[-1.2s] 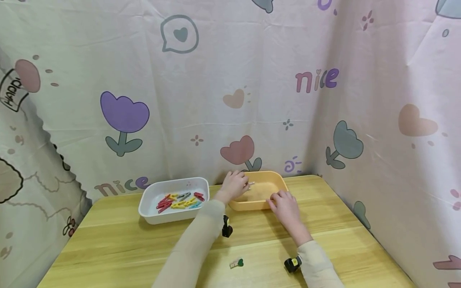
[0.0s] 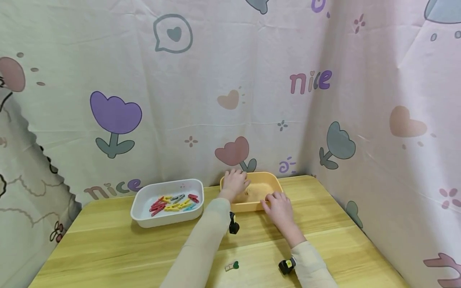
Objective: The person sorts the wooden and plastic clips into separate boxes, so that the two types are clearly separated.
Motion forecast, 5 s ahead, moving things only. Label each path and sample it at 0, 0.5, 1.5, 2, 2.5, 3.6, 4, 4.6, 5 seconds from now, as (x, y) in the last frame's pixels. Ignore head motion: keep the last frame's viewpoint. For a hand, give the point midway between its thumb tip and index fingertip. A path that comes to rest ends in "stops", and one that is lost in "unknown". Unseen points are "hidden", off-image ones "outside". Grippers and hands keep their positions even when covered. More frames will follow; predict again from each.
left hand: (243, 180) (243, 181) (232, 187) (226, 193) (223, 204) (223, 243) (225, 260) (225, 271) (227, 269)

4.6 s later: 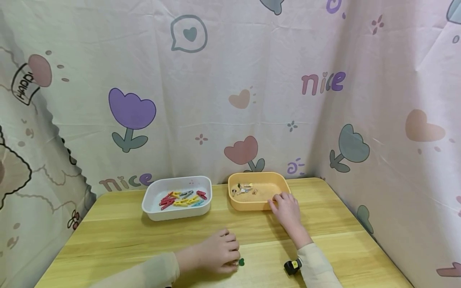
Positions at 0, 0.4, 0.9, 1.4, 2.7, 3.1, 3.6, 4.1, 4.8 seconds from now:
wooden clip with green heart: (238, 262) (238, 263) (240, 259) (242, 246) (245, 200) (248, 193) (253, 186) (258, 181) (264, 180)
left hand: (231, 267) (233, 266) (234, 262) (236, 249) (240, 204) (243, 197) (248, 190) (253, 184) (258, 182)

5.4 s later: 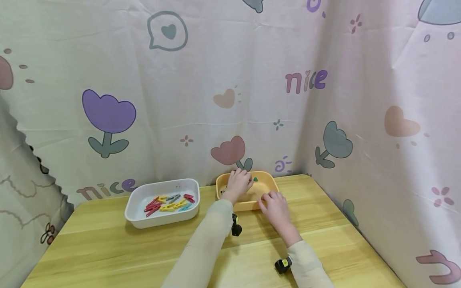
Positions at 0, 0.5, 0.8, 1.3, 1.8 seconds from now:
wooden clip with green heart: (253, 180) (253, 192) stops
left hand: (247, 183) (250, 183) (250, 184) (244, 184) (235, 187)

